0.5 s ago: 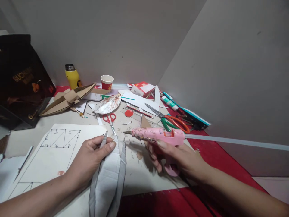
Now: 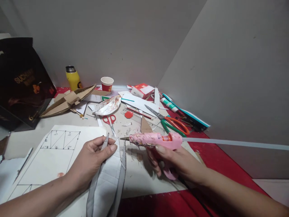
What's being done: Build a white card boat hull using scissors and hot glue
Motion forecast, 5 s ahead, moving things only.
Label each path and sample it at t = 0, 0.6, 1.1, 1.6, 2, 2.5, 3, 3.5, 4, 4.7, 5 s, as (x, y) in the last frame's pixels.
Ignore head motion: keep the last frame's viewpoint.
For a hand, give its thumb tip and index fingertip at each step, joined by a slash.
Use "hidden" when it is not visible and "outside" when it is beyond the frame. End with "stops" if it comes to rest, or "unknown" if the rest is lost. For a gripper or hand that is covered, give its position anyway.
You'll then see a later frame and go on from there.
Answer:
pink hot glue gun: (159, 142) (158, 143) (160, 144) (159, 148) (161, 147) (160, 145) (141, 139) (141, 133) stops
white card boat hull: (107, 180) (108, 179) (108, 180) (108, 181) (108, 181) (107, 177) (106, 179) (109, 184) (110, 178) (113, 178) (113, 179)
left hand: (118, 144)/(115, 146) (118, 144)/(116, 146) (119, 145)/(116, 146) (119, 145)/(115, 146) (119, 145)/(115, 147) (114, 140)/(111, 142) (113, 142)/(111, 143) (114, 145)/(114, 146) stops
right hand: (153, 146)/(156, 165) (151, 147)/(158, 166) (154, 149)/(136, 152) (154, 154)/(161, 174) (155, 153)/(164, 176) (151, 151)/(140, 142) (148, 146)/(144, 138) (121, 149)/(130, 161) (119, 147)/(120, 156) (118, 147)/(120, 156) (117, 147)/(117, 157)

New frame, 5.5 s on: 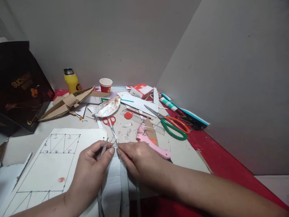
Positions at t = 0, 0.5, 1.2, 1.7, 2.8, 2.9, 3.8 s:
right hand: (118, 152)/(119, 161) (120, 147)/(120, 152) (121, 150)/(118, 157) (122, 148)/(116, 155) (119, 150)/(114, 158) (119, 150)/(113, 157) (118, 149)/(110, 145)

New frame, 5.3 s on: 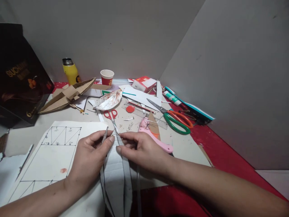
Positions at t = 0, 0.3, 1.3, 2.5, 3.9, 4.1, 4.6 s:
pink hot glue gun: (146, 129) (146, 129) (146, 129) (146, 129) (146, 129) (146, 129) (149, 135)
white card boat hull: (116, 175) (117, 175) (119, 174) (116, 171) (110, 174) (106, 172) (103, 168)
left hand: (117, 136)/(115, 132) (118, 139)/(122, 136) (117, 141)/(121, 130) (115, 141)/(117, 135) (116, 138)/(113, 144) (114, 135)/(110, 140) (112, 133)/(109, 137)
right hand: (117, 149)/(121, 151) (117, 143)/(123, 150) (120, 144)/(126, 149) (121, 140)/(132, 146) (132, 138)/(134, 139) (157, 137)/(157, 136) (163, 142)/(158, 134)

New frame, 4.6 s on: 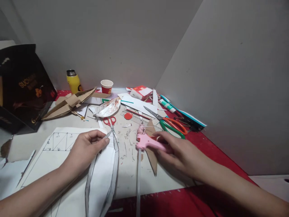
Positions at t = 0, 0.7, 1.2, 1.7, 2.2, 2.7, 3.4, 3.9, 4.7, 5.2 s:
pink hot glue gun: (145, 140) (145, 133) stops
white card boat hull: (103, 172) (101, 160) (103, 165) (106, 168) (106, 163) (108, 156) (112, 134) (117, 133) (114, 130) (115, 144)
left hand: (112, 139)/(108, 143) (101, 127)/(99, 129) (102, 133)/(104, 133) (104, 138)/(107, 136) (106, 134)/(107, 128) (107, 137)/(111, 135) (110, 138)/(114, 133) (107, 142)/(113, 140) (107, 140)/(114, 134) (112, 138)/(114, 127)
right hand: (158, 147)/(154, 140) (156, 137)/(154, 131) (110, 141)/(107, 138) (110, 144)/(107, 148) (110, 141)/(109, 144) (113, 137)/(108, 139) (115, 127)/(113, 120) (114, 143)/(112, 147) (111, 141)/(108, 138) (121, 132)/(120, 135)

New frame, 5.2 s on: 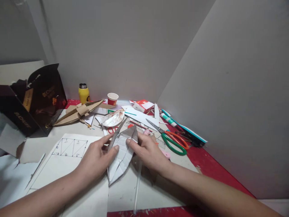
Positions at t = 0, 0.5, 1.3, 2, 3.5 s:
pink hot glue gun: (163, 152) (163, 152) (163, 152) (163, 152) (149, 141)
white card boat hull: (121, 152) (113, 174) (113, 177) (114, 175) (105, 165)
left hand: (118, 146)/(120, 136) (114, 143)/(117, 132) (116, 147)/(120, 138) (116, 145)/(120, 139) (111, 135)/(115, 135)
right hand: (127, 140)/(126, 144) (118, 150)/(114, 154) (118, 151)/(122, 161) (122, 150)/(124, 159) (155, 148)/(151, 138)

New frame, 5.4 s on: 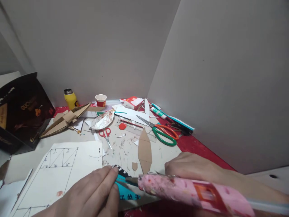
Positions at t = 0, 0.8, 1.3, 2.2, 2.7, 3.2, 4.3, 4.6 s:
pink hot glue gun: hidden (185, 200) (195, 206) (150, 149) (146, 151) stops
white card boat hull: (124, 188) (125, 189) (127, 188) (99, 178) (100, 179) stops
left hand: (109, 195)/(128, 186) (109, 202)/(119, 193) (113, 204)/(119, 196) (104, 147)/(94, 149) (103, 150)/(95, 151) (102, 147)/(99, 149) (100, 149)/(104, 144) (100, 148)/(104, 146)

